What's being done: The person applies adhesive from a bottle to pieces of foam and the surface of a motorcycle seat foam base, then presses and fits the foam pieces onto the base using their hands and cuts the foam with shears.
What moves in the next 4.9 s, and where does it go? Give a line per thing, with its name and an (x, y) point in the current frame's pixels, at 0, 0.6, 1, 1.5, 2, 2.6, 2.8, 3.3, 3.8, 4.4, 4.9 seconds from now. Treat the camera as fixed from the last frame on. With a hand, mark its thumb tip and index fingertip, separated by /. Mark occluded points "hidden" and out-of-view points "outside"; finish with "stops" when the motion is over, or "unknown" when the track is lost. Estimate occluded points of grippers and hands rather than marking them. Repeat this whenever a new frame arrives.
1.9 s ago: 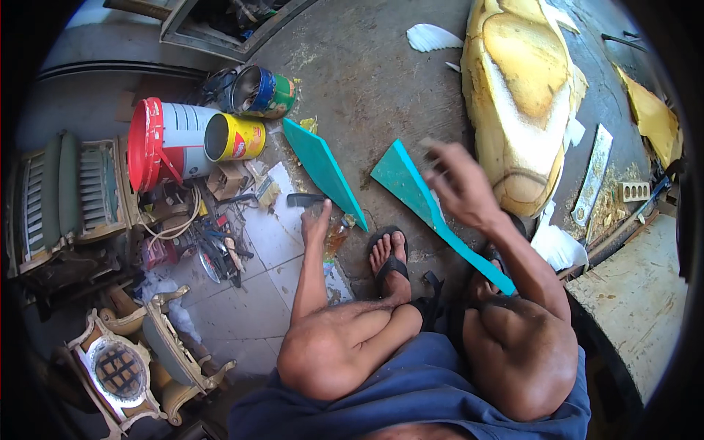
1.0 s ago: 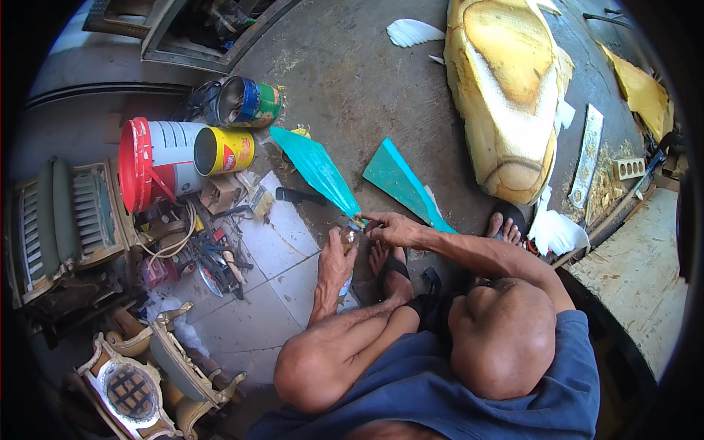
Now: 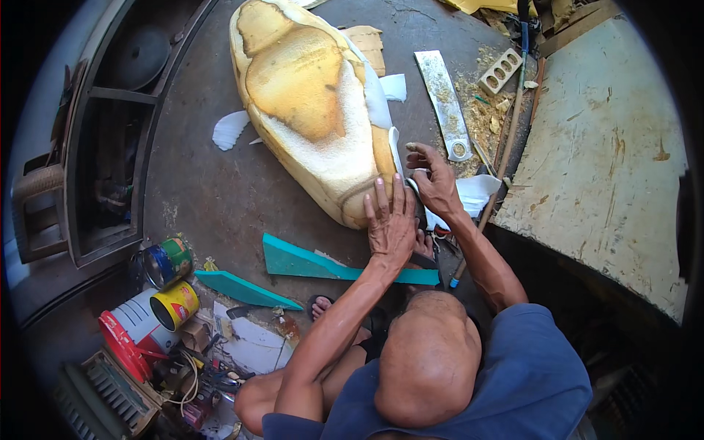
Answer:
left hand: (413, 214)/(408, 185) (408, 209)/(411, 192) (404, 214)/(407, 197) (398, 219)/(403, 202) (293, 282)/(286, 263) (307, 317)/(295, 326) (305, 318)/(295, 328) (306, 320)/(293, 329) (293, 299)/(269, 294) (294, 299)/(279, 293) (294, 301)/(284, 296)
right hand: (418, 170)/(412, 147) (418, 169)/(402, 158) (414, 183)/(401, 161) (414, 206)/(405, 186) (402, 244)/(382, 231) (299, 302)/(287, 295) (296, 304)/(284, 299) (298, 303)/(291, 305) (413, 147)/(402, 141) (423, 214)/(411, 196) (417, 208)/(412, 206)

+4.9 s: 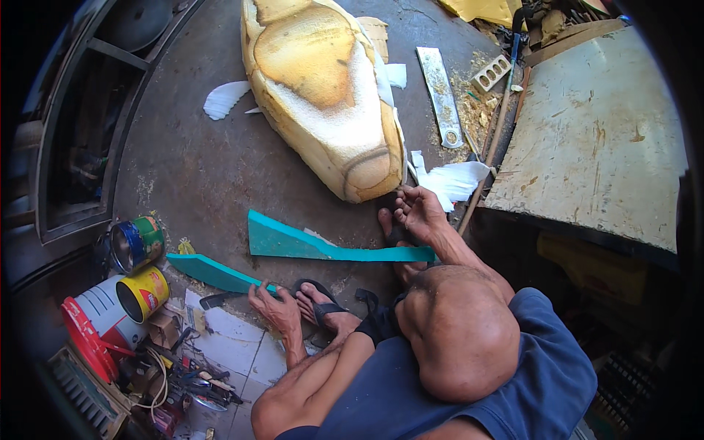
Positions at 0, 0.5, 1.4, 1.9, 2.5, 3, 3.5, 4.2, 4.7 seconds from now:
yellow motorcycle seat foam base: (321, 82) (321, 82) (321, 82) (321, 82) (321, 82) (321, 82) (321, 82) (213, 76) (209, 53)
long tapered teal foam strip: (319, 246) (319, 246) (319, 246) (318, 245) (244, 234) (240, 237) (252, 233) stops
large white padding scrap: (454, 181) (454, 181) (454, 181) (448, 181) (477, 168) (463, 158) stops
left hand: (276, 288)/(265, 283) (281, 289)/(272, 285) (277, 287)/(262, 281) (339, 263)/(344, 239) (248, 248)/(247, 230) (285, 244)/(277, 229) (313, 226)/(304, 213) (126, 215)/(134, 181) (102, 185)/(113, 155)
right hand: (409, 190)/(405, 188) (410, 177)/(405, 184) (426, 202)/(422, 181) (442, 187)/(446, 150) (478, 145)/(498, 105) (411, 152)/(432, 141) (410, 148)/(422, 149) (281, 128)/(276, 103) (244, 112)/(232, 96)

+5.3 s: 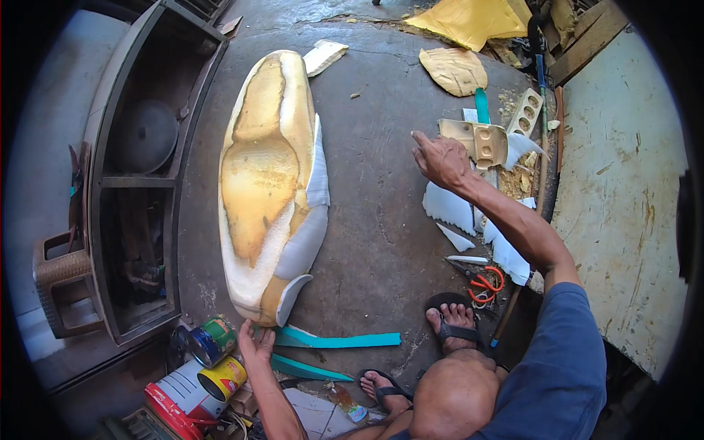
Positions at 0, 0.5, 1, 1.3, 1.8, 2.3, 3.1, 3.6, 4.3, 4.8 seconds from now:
yellow motorcycle seat foam base: (271, 181) (273, 176) (272, 181) (264, 183) (274, 195) (288, 252) (290, 288) (290, 305) (314, 321) (321, 362)
cream ribbed foam piece: (324, 56) (324, 56) (350, 58) (352, 55) (349, 76) (476, 227) (466, 277) (450, 284) (423, 286) (340, 307)
left hand: (243, 320)/(249, 321) (304, 286)/(280, 257) (248, 292)/(233, 272) (243, 289)/(228, 272) (261, 282)/(234, 265) (307, 289)/(276, 283) (301, 333)/(303, 317) (302, 370)/(311, 353) (329, 405)/(324, 392) (361, 305)/(324, 271)
right hand: (418, 154)/(417, 138) (324, 80)/(317, 65) (350, 78)/(348, 74) (373, 47)/(369, 57) (362, 79)/(357, 90) (492, 207)/(485, 207) (459, 240)/(457, 240) (437, 255)/(439, 255) (418, 256)/(419, 256) (342, 288)/(339, 278)

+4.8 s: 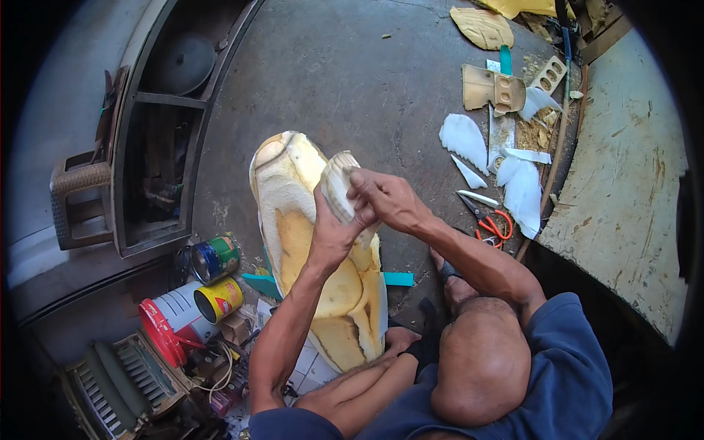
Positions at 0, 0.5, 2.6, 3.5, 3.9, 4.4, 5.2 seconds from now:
yellow motorcycle seat foam base: (317, 264) (324, 240) (313, 123) stops
cream ribbed foam piece: (343, 189) (357, 163) (382, 243) (377, 219) stops
left hand: (366, 207)/(337, 174) (301, 141)/(285, 134) (366, 261)/(362, 247) (349, 228)/(352, 225) (348, 224)/(348, 225) (338, 229)/(327, 232) (346, 235)/(346, 233)
right hand: (350, 184)/(350, 185) (366, 146)/(362, 140) (414, 243)/(413, 227) (398, 193)/(401, 187) (390, 199)/(396, 180) (396, 183)/(415, 161) (401, 194)/(408, 189)

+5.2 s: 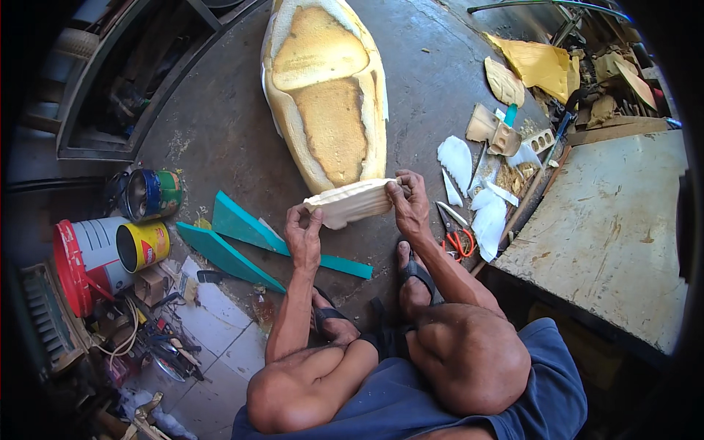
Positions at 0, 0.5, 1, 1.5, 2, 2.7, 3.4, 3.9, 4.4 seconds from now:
left hand: (318, 209)/(315, 207) (319, 207)/(316, 209) (319, 201)/(316, 205) (317, 196)/(315, 195) (325, 197)/(306, 202) (317, 201)/(308, 200) (318, 182)/(309, 184) (315, 190)/(313, 197) (308, 186)/(306, 194)
right hand: (389, 185)/(394, 183) (390, 184)/(394, 184) (385, 180)/(387, 180) (396, 151)/(379, 158) (393, 143)/(377, 153) (387, 137)/(378, 152) (392, 136)/(381, 146) (391, 140)/(381, 153) (390, 138)/(380, 152)

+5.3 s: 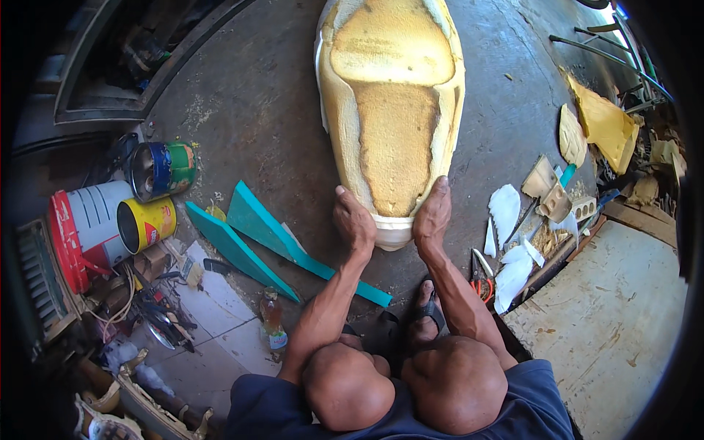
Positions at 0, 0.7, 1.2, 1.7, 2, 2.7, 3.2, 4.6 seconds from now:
yellow motorcycle seat foam base: (391, 97) (396, 90) (396, 88) (397, 107) (435, 119) (425, 118) (462, 90) (531, 126)
cream ribbed foam piece: (393, 232) (389, 216) (389, 216) (435, 213) (444, 205) (429, 209) (525, 128) (573, 183)
orange-handled shears: (482, 286) (482, 286) (482, 286) (482, 286) (482, 286) (482, 286) (478, 284) (590, 293)
left hand: (340, 184)/(354, 191) (341, 173)/(342, 177) (346, 174)/(348, 179) (427, 234)/(415, 231) (379, 210)/(391, 174) (487, 184)/(460, 175) (609, 87)/(557, 67) (643, 141)/(598, 121)
right hand: (445, 176)/(430, 186) (439, 169)/(423, 178) (440, 170)/(422, 173) (482, 168)/(510, 150) (472, 210)/(496, 195) (459, 283)/(477, 263) (454, 291)/(468, 275) (553, 279)/(556, 256)

